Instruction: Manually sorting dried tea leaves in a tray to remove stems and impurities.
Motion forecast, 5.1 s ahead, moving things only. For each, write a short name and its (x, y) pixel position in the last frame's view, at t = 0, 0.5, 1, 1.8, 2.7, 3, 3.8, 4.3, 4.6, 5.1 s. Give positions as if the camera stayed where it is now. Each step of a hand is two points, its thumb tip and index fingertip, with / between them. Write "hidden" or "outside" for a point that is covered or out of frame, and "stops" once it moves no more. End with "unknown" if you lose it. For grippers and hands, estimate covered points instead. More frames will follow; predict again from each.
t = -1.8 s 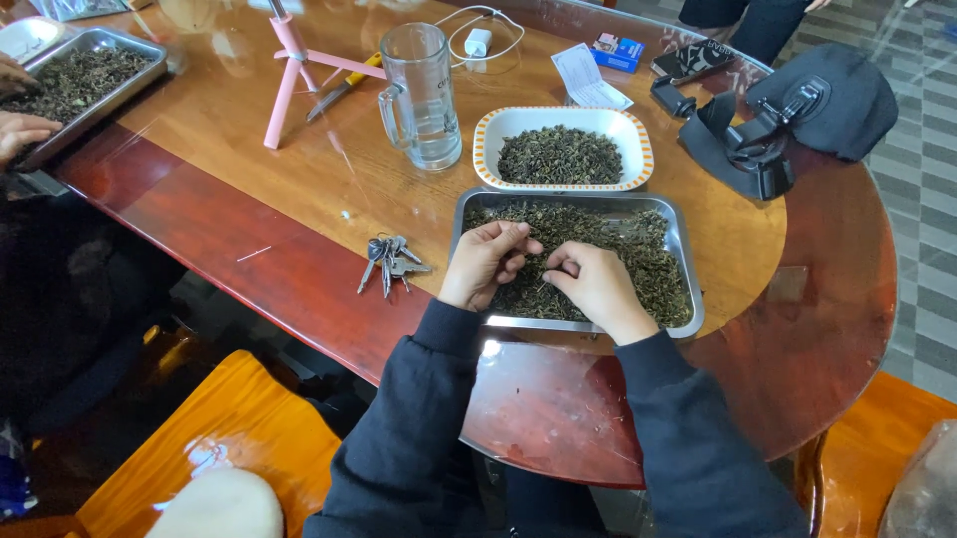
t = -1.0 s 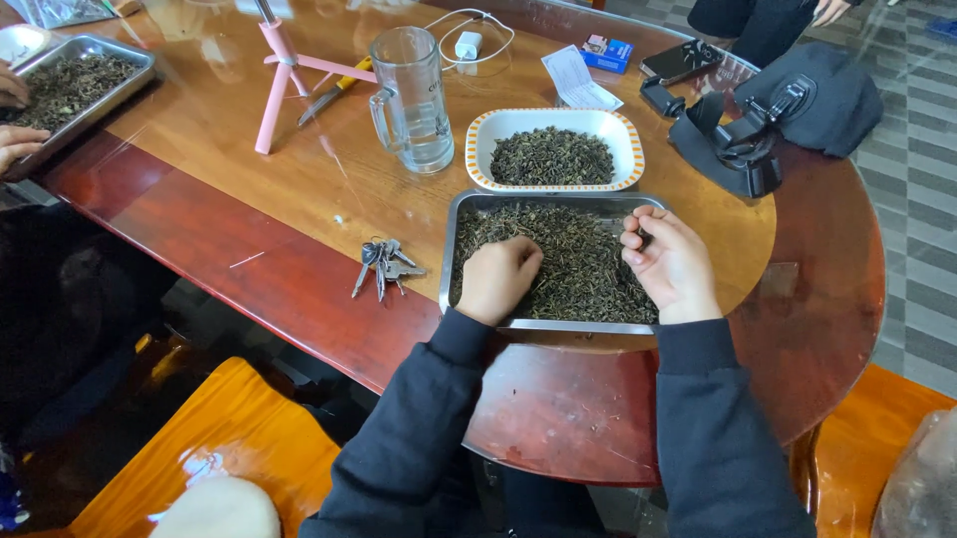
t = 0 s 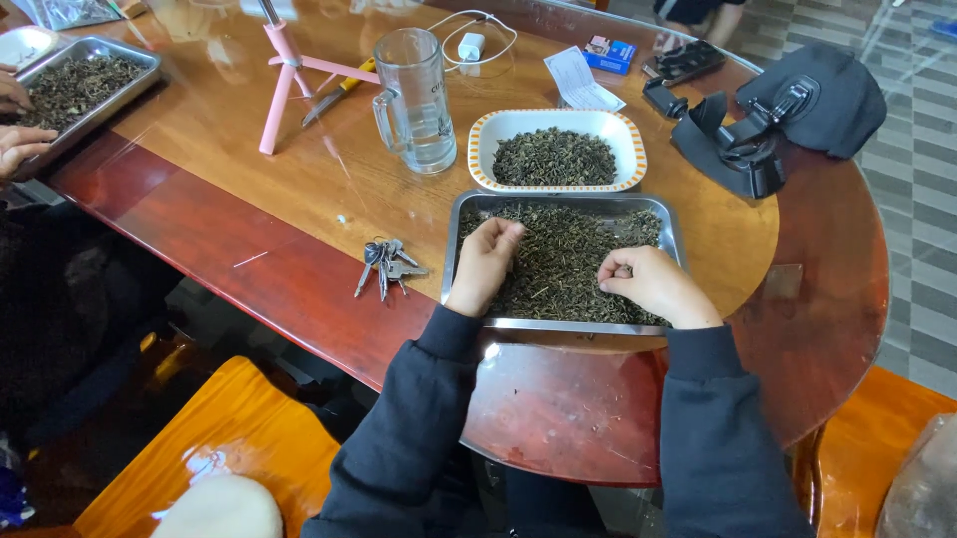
left hand: (519, 225)/(520, 232) (519, 235)/(524, 232) (525, 267)/(524, 264) (540, 269)/(541, 264) (534, 257)/(525, 252) (537, 247)/(526, 252) (536, 251)/(524, 253) (531, 245)/(521, 248) (525, 242)/(513, 244) (525, 240)/(514, 245)
right hand: (603, 289)/(604, 284) (608, 292)/(607, 291) (617, 251)/(613, 245) (624, 235)/(625, 229) (616, 198)/(612, 187) (590, 80)/(591, 84) (622, 275)/(630, 237) (599, 277)/(585, 231) (621, 240)/(604, 217) (557, 263)/(553, 242)

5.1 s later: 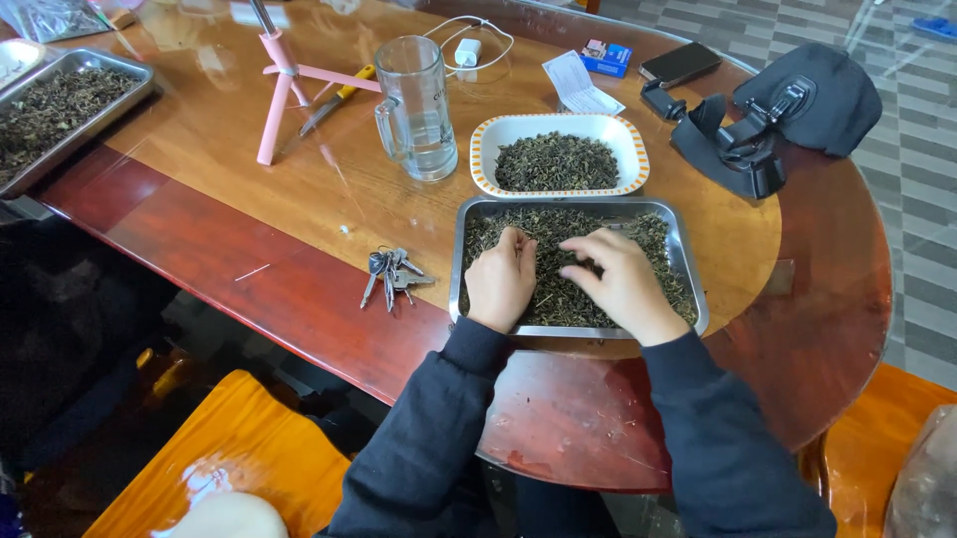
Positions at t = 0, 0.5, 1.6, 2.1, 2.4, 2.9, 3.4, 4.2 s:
left hand: (532, 245)/(521, 249) (531, 244)/(521, 250) (561, 260)/(557, 254) (543, 264)/(534, 268) (528, 233)/(527, 238) (508, 227)/(508, 233) (538, 240)/(539, 246) (532, 233)/(537, 242)
right hand: (566, 267)/(561, 246) (630, 243)/(628, 236) (618, 234)/(622, 234) (656, 274)/(651, 273) (653, 301)/(649, 301) (618, 264)/(610, 262) (619, 257)/(608, 249) (577, 275)/(574, 268)

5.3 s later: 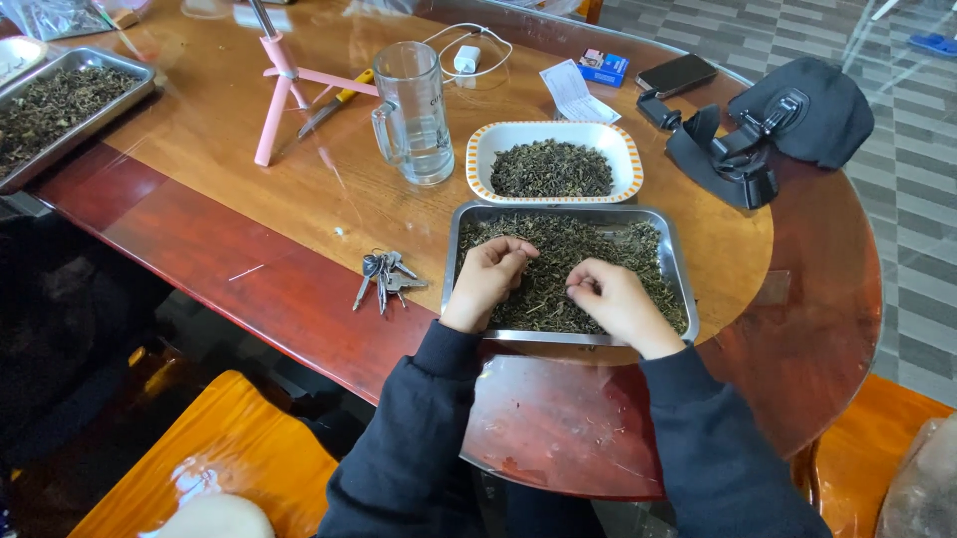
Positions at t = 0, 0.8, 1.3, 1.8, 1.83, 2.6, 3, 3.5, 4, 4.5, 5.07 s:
left hand: (522, 252)/(535, 252) (544, 284)/(538, 282) (530, 263)/(525, 266) (505, 227)/(518, 247) (503, 227)/(516, 247) (492, 218)/(508, 246) (510, 227)/(523, 254) (513, 233)/(527, 252) (551, 270)/(547, 266) (526, 255)/(524, 251) (507, 230)/(515, 237)
right hand: (576, 292)/(569, 287) (598, 263)/(591, 255) (561, 313)/(557, 307) (584, 283)/(579, 277) (585, 279)/(581, 274) (585, 284)/(573, 282) (585, 322)/(585, 321) (602, 272)/(593, 269) (607, 260)/(602, 255) (617, 265)/(612, 253) (602, 235)/(583, 226)

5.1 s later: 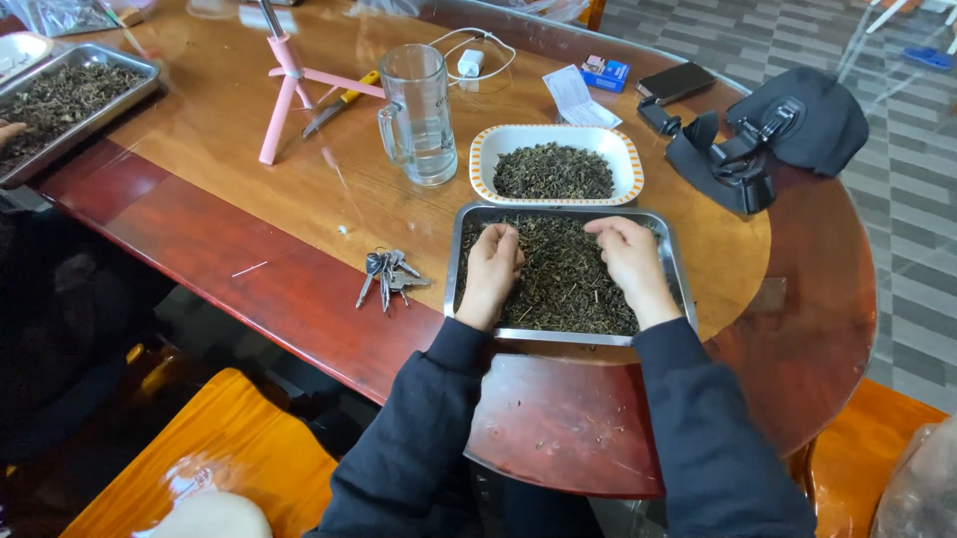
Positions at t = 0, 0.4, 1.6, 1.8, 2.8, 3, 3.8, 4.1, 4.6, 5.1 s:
left hand: (511, 232)/(519, 239) (519, 233)/(520, 237) (514, 224)/(512, 273) (510, 218)/(524, 262) (547, 306)/(552, 301) (552, 306)/(552, 302) (523, 250)/(520, 250) (518, 250)/(516, 248) (502, 232)/(511, 238) (522, 262)/(520, 257)
right hand: (605, 239)/(586, 230) (597, 272)/(574, 274) (594, 272)/(591, 268) (561, 270)/(559, 264) (655, 245)/(649, 224) (593, 270)/(588, 259) (613, 246)/(612, 247) (612, 252)/(611, 242) (567, 261)/(567, 257) (615, 243)/(614, 239)

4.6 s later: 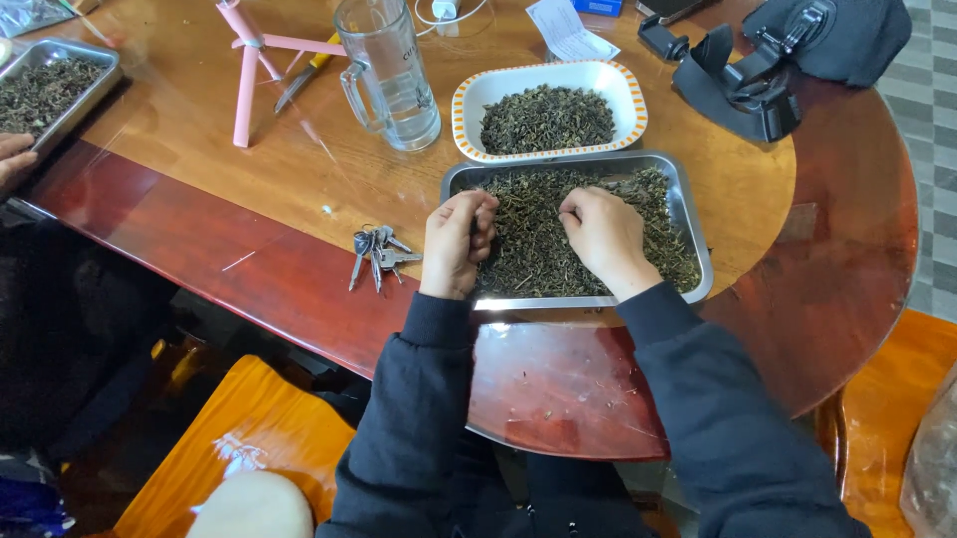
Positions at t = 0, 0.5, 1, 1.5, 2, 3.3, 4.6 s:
left hand: (486, 196)/(497, 201) (514, 225)/(512, 219) (506, 218)/(502, 218) (492, 194)/(504, 201) (494, 182)/(503, 195) (566, 208)/(581, 195) (626, 286)/(649, 230)
right hand: (564, 217)/(564, 213) (612, 194)/(612, 190) (546, 265)/(543, 259) (614, 176)/(614, 165) (661, 106)/(656, 85) (653, 174)/(640, 161) (654, 205)/(646, 194)

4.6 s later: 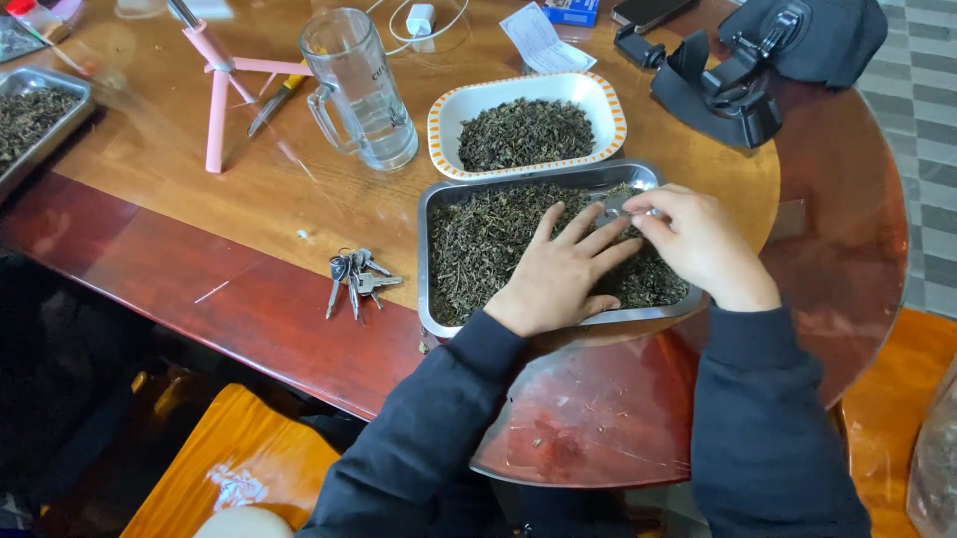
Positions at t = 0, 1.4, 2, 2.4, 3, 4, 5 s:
left hand: (613, 303)/(633, 245) (534, 239)/(532, 236) (540, 267)/(541, 261) (552, 274)/(547, 270) (518, 221)/(521, 225) (463, 194)/(462, 184) (547, 250)/(553, 244)
right hand: (637, 218)/(629, 207) (576, 277)/(570, 251) (630, 234)/(621, 229) (638, 217)/(628, 218) (624, 264)/(616, 269) (531, 270)/(521, 260) (609, 247)/(614, 253)

